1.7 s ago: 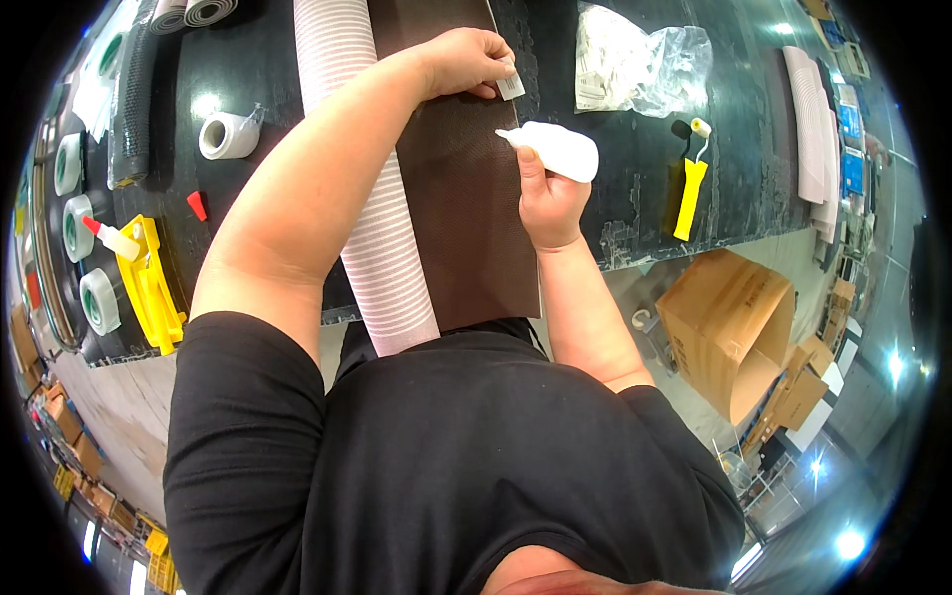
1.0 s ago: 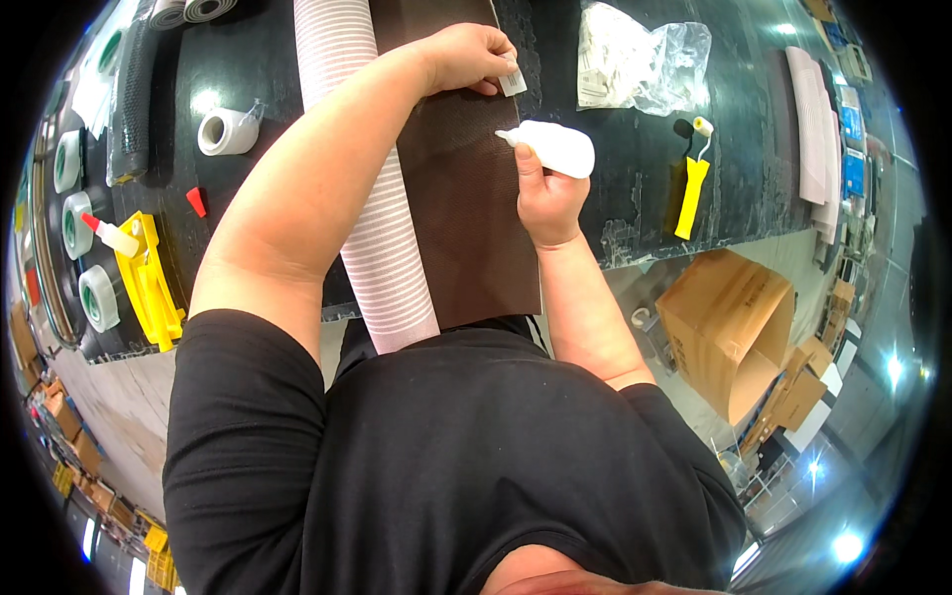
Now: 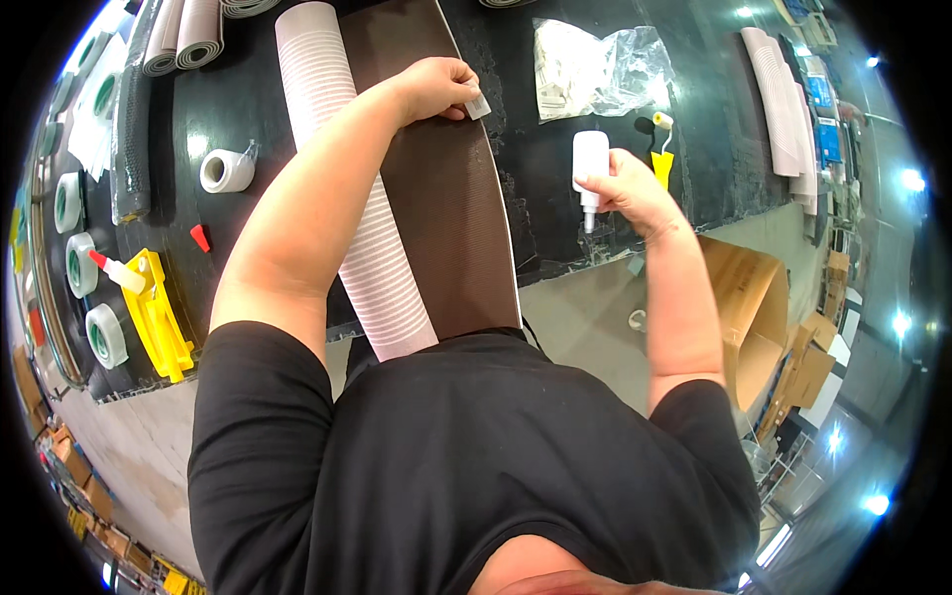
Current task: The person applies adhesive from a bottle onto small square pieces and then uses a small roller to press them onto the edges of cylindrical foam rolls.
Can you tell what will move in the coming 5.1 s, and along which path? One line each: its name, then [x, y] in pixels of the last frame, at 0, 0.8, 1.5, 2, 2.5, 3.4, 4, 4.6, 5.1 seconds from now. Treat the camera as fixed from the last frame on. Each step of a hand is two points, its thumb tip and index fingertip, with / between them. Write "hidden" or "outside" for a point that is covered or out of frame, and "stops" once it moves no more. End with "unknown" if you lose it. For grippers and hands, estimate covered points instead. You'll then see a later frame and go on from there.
white glue bottle: [591, 168] [604, 169] [616, 170] stops
small white label: [478, 106] [480, 107] [480, 107] [466, 164] [476, 164] [476, 159] stops
left hand: [479, 94]/[476, 95] [485, 98]/[481, 97] [484, 96]/[481, 98] [459, 152]/[457, 150] [466, 152]/[461, 146] [463, 148]/[456, 136] [460, 139]/[450, 127] [463, 130]/[458, 116] [460, 117]/[469, 114]
right hand: [579, 175]/[585, 168] [615, 176]/[614, 157] [459, 258]/[459, 243] [477, 222]/[487, 207] [481, 207]/[483, 181] [469, 205]/[475, 177] unknown

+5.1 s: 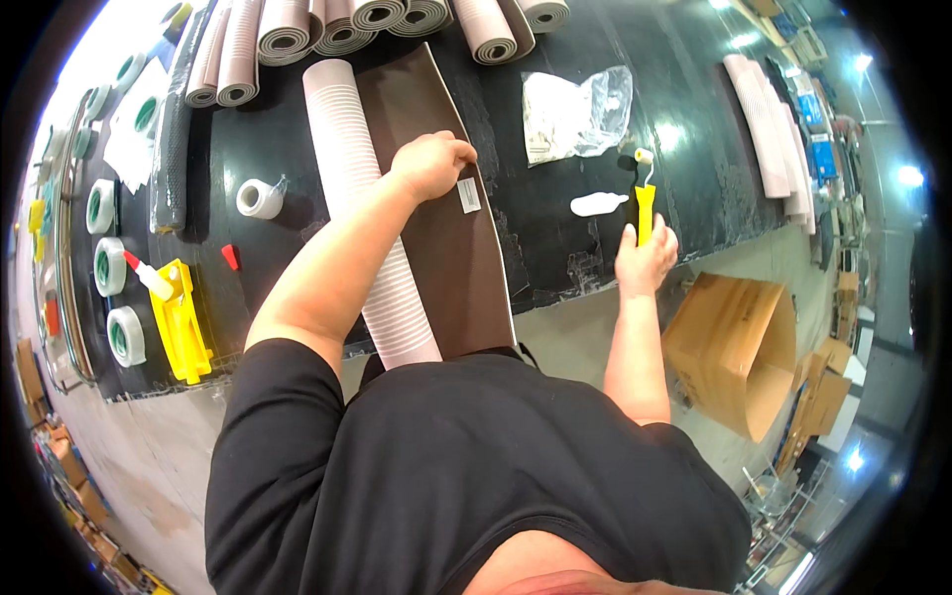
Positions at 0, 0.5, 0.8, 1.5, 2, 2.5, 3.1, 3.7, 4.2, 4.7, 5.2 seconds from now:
small roller with yellow handle: [646, 201] [692, 222] [518, 238] [493, 234] [492, 225] [494, 225] [501, 251] [494, 244] [501, 235] [493, 222] [488, 213]
right hand: [627, 229]/[654, 218] [670, 238]/[677, 228] [531, 277]/[540, 226] [508, 275]/[507, 233] [504, 261]/[507, 225] [504, 261]/[510, 220] [516, 294]/[517, 253] [508, 285]/[512, 248] [514, 275]/[519, 232] [508, 261]/[508, 225] [509, 254]/[505, 215]

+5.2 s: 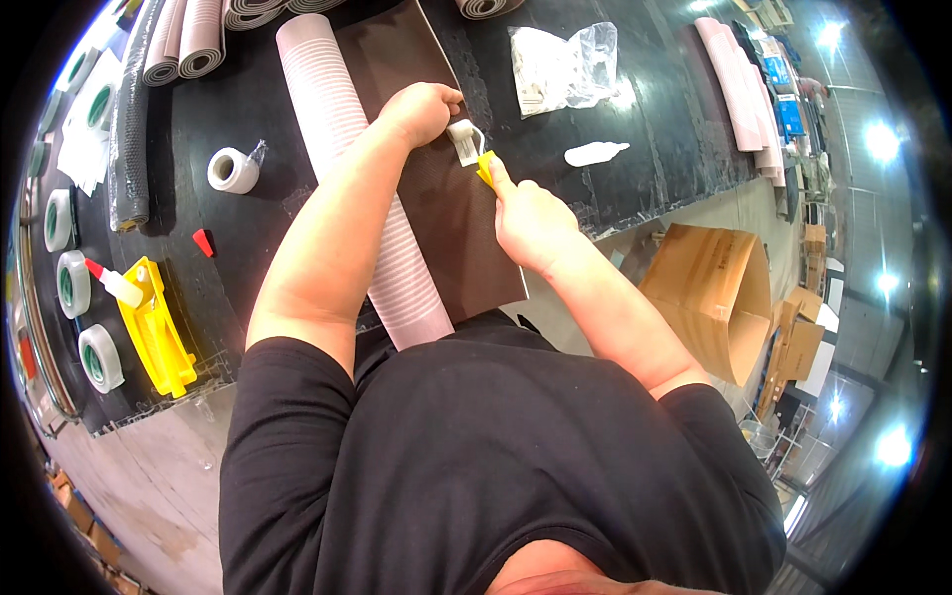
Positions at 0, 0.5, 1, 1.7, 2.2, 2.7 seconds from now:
small roller with yellow handle: [486, 167] [497, 184] [499, 167] [504, 168] [507, 203] [494, 193]
right hand: [511, 208]/[501, 169] [510, 222]/[508, 184] [505, 207]/[507, 165] [509, 211]/[510, 169] [521, 241]/[518, 202] [513, 233]/[506, 194]

